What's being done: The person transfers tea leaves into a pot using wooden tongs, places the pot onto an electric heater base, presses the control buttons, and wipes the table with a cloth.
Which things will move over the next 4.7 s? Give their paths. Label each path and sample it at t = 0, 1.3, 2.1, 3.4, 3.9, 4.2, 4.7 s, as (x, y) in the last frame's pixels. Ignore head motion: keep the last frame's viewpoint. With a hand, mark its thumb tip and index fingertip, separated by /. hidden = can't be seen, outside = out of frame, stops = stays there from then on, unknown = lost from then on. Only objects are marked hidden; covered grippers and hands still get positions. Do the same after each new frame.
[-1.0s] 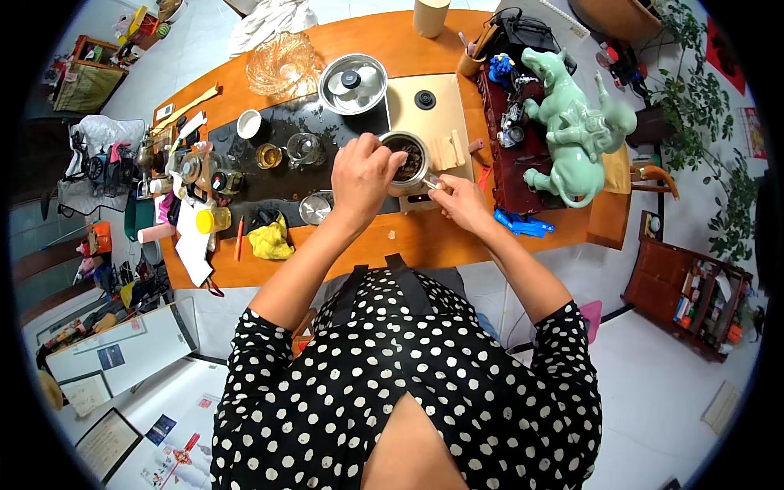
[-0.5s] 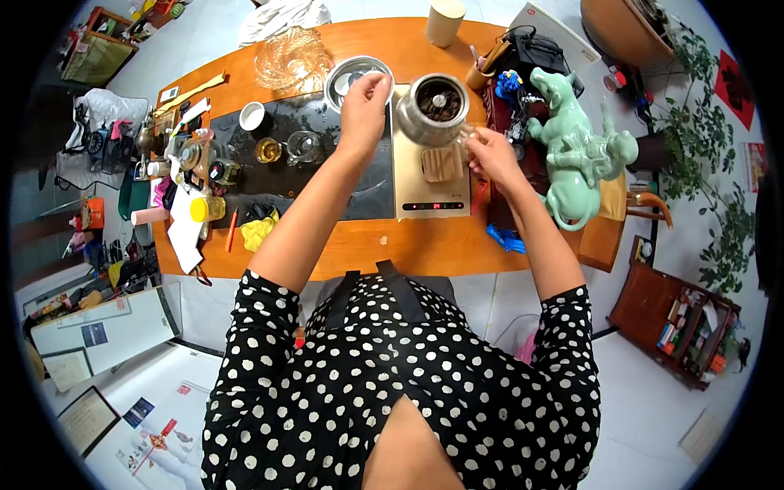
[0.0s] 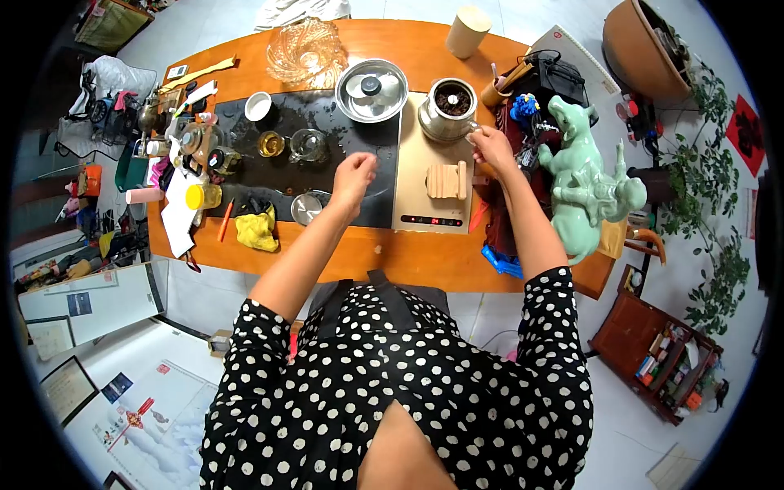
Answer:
small steel kettle lid: (307, 208) (308, 209) (444, 122) (451, 105) stops
left hand: (373, 157)/(376, 160) (300, 218)/(290, 213) (389, 181)/(387, 166) (365, 224)/(368, 225) (340, 254)/(340, 258) (332, 265)/(332, 269) (327, 270)/(328, 274)
right hand: (470, 135)/(472, 143) (478, 139)/(488, 123) (454, 127)/(454, 118) (464, 141)/(477, 119) (453, 250)/(460, 231) (453, 245)/(460, 224) (454, 247)/(459, 224)

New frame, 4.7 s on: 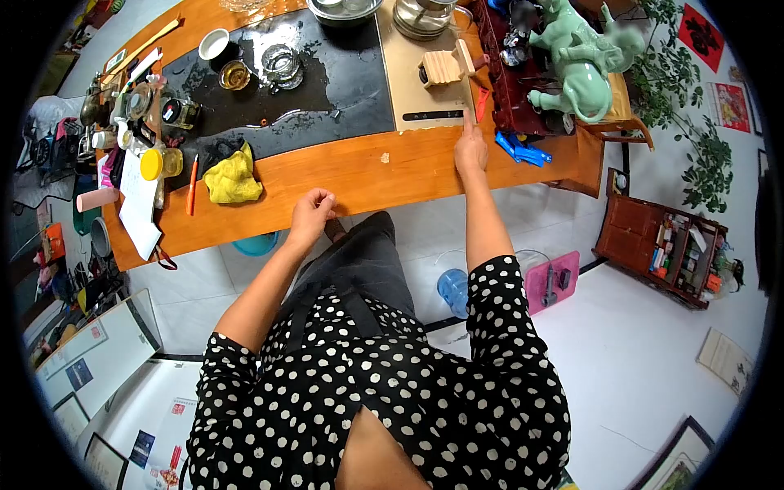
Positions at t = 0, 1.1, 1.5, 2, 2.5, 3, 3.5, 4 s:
yellow cloth: (232, 174) (232, 174) (232, 174) (232, 174) (228, 171) (252, 169) (327, 139) (337, 134)
left hand: (332, 195)/(334, 200) (336, 196)/(338, 201) (340, 197)/(342, 203) (342, 193)/(344, 198) (246, 174)/(233, 157) (250, 188)/(247, 175) (259, 180)/(258, 168) (265, 136)/(256, 123)
right hand: (468, 138)/(467, 112) (442, 134)/(441, 110) (468, 135)/(467, 114) (429, 138)/(418, 115) (409, 144)/(410, 128) (264, 176)/(259, 168) (334, 142)/(335, 135) (322, 163)/(328, 155)

